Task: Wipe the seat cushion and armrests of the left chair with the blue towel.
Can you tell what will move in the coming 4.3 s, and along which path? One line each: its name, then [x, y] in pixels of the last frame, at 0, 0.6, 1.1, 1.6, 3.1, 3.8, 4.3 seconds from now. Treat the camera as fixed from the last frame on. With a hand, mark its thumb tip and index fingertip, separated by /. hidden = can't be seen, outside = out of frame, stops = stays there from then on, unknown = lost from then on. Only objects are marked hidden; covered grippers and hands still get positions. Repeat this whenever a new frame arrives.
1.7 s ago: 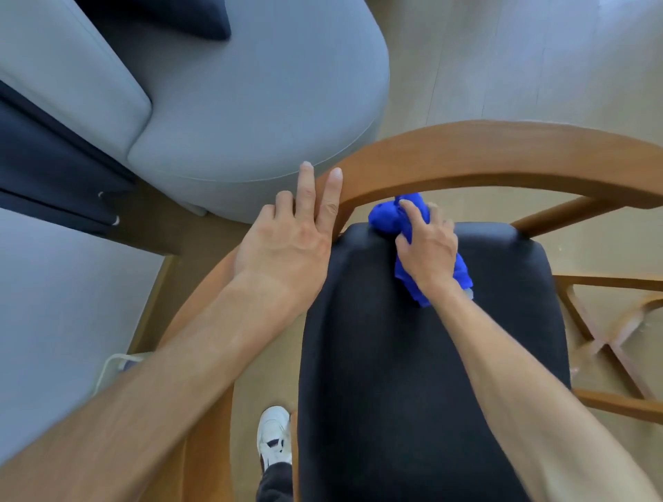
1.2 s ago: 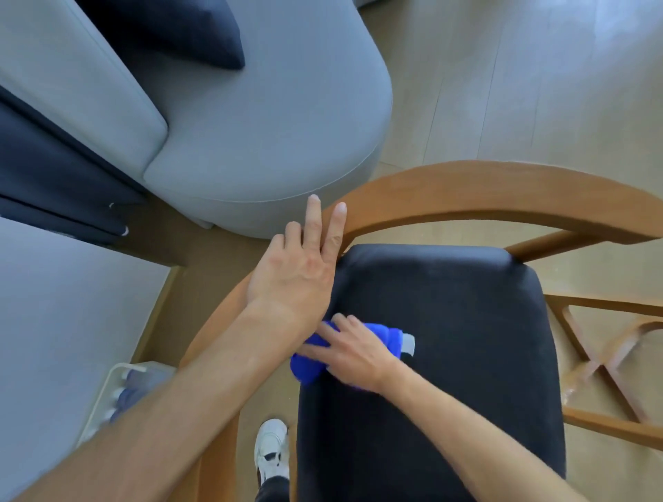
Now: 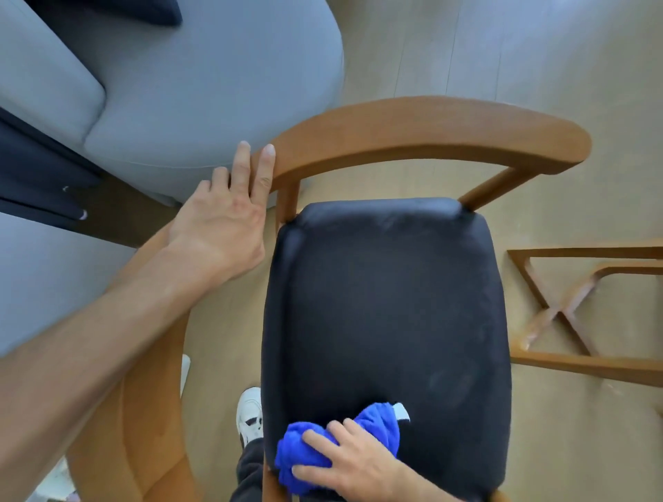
blue towel: [340, 443] [352, 456] [429, 390] [495, 345] [493, 258] [478, 341] [501, 316]
left hand: [258, 212]/[263, 139] [259, 213]/[266, 141] [281, 214]/[269, 152] [311, 192]/[300, 114] [300, 192]/[288, 121] [307, 194]/[298, 118] [308, 203]/[304, 119]
right hand: [324, 454]/[302, 465] [356, 469]/[324, 473] [417, 410]/[407, 369] [491, 342]/[510, 311] [494, 251]/[503, 222] [474, 348]/[483, 313] [499, 314]/[502, 280]

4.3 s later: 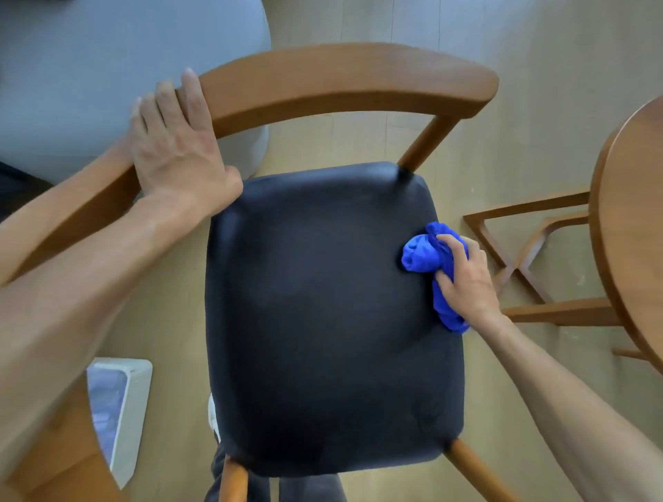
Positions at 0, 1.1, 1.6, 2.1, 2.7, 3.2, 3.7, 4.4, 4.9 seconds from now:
blue towel: [443, 271] [491, 376] [421, 413] [72, 241] [55, 250] outside [81, 498] outside outside
left hand: [220, 170]/[192, 73] [216, 166]/[185, 66] [195, 183]/[172, 84] outside [21, 156]/[57, 137] outside outside outside/[19, 354] [102, 476]/[88, 428]
right hand: [441, 269]/[440, 235] [507, 396]/[466, 388] [420, 417]/[390, 397] [68, 252]/[43, 145] [75, 185]/[56, 122] [28, 183]/[44, 182] outside/[26, 264] outside/[54, 476] outside

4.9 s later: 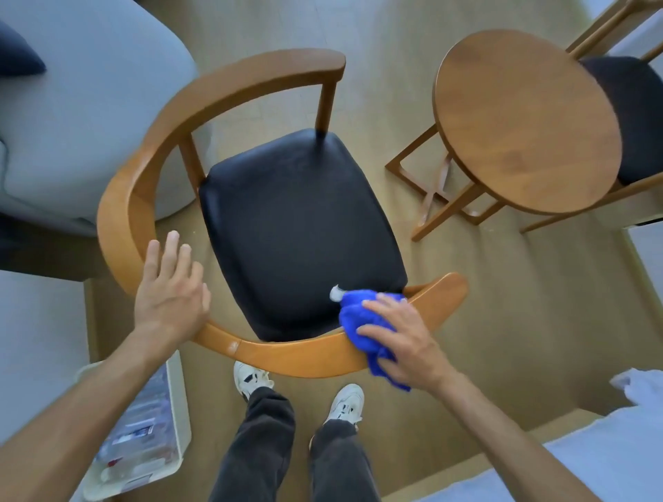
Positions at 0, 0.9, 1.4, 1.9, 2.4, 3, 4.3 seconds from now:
blue towel: [375, 331] [453, 283] [374, 321] [329, 339] [560, 268] outside outside
left hand: [204, 286]/[184, 282] [252, 305]/[232, 317] [252, 308]/[235, 316] [252, 304]/[239, 314] [554, 250]/[516, 222] outside outside
right hand: [386, 349]/[368, 329] [435, 288]/[443, 263] [365, 334]/[355, 320] [297, 358]/[293, 339] [606, 253]/[592, 203] outside outside

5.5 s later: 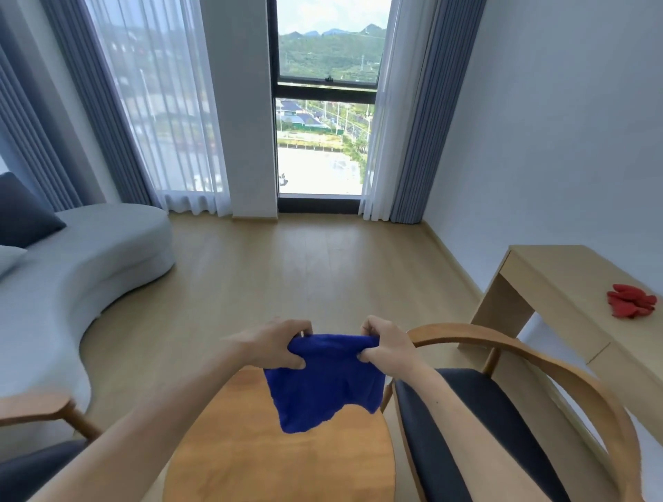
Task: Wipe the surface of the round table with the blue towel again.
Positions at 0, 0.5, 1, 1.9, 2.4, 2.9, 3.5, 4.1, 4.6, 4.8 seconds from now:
blue towel: [325, 378] [306, 399] [291, 470] [322, 417] [291, 448] outside [225, 444] [246, 397] [203, 405] [255, 381]
left hand: [302, 359]/[310, 345] [271, 388]/[281, 383] outside/[272, 492] [228, 445]/[224, 426] [214, 448]/[214, 430] [199, 445]/[213, 422] [196, 431]/[196, 429] [261, 406]/[251, 384] [213, 408]/[204, 395] [268, 387]/[261, 370]
right hand: [361, 353]/[359, 342] [336, 379]/[321, 378] [319, 492]/[309, 488] [303, 409]/[318, 392] [283, 459]/[275, 438] outside [209, 443]/[214, 424] [294, 419]/[297, 403] [296, 419]/[299, 402] [299, 415]/[302, 400]

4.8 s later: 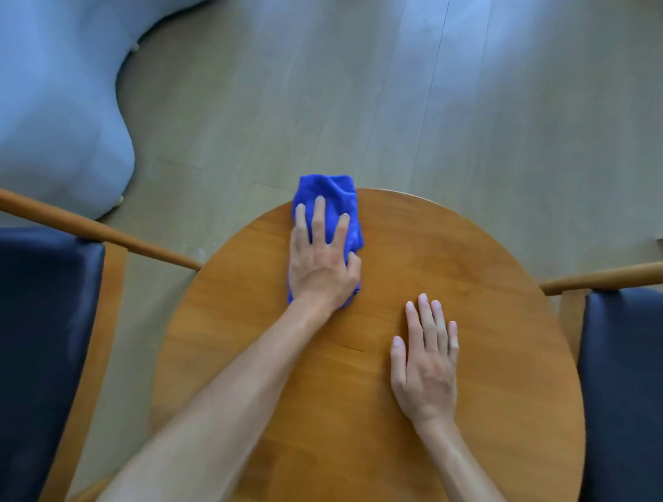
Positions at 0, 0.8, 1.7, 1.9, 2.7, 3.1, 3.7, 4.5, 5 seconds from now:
blue towel: [326, 236] [455, 281] [508, 325] [547, 383] [468, 369] [278, 339] [227, 333] [184, 362] [314, 401]
left hand: [349, 255]/[342, 218] [484, 301]/[480, 265] [274, 279]/[267, 246] [275, 277]/[267, 242] [263, 276]/[267, 244] [288, 319]/[283, 274] [246, 341]/[245, 303] [198, 365]/[197, 325] [332, 420]/[346, 376]
right hand: [403, 335]/[413, 302] [478, 326]/[488, 303] [491, 305]/[507, 272] [532, 358]/[573, 342] [446, 347]/[483, 327] [345, 333]/[349, 301] [449, 376]/[462, 344] [451, 378]/[465, 345] [451, 382]/[460, 345]

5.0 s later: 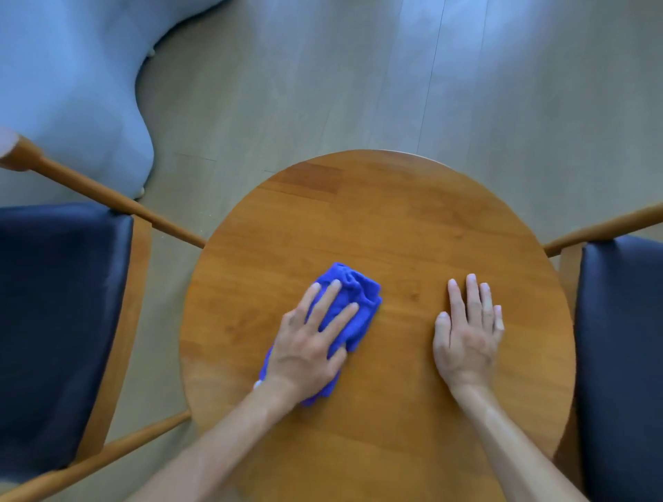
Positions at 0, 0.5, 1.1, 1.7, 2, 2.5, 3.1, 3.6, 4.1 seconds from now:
blue towel: [323, 329] [366, 333] [392, 347] [342, 397] [539, 422] [265, 428] [226, 401] [205, 327] outside
left hand: [340, 345]/[352, 309] [401, 344]/[383, 303] [289, 314]/[260, 284] [283, 321]/[257, 277] [283, 323]/[257, 276] [244, 327]/[257, 282] [225, 328]/[225, 287] [219, 339]/[229, 308] outside/[393, 491]
right hand: [448, 312]/[457, 283] [455, 315]/[452, 283] [370, 360]/[362, 324] [319, 414]/[305, 376] [511, 396]/[530, 369] [247, 447]/[234, 410] [220, 373]/[235, 340] [395, 400]/[411, 368] [410, 409]/[410, 371]

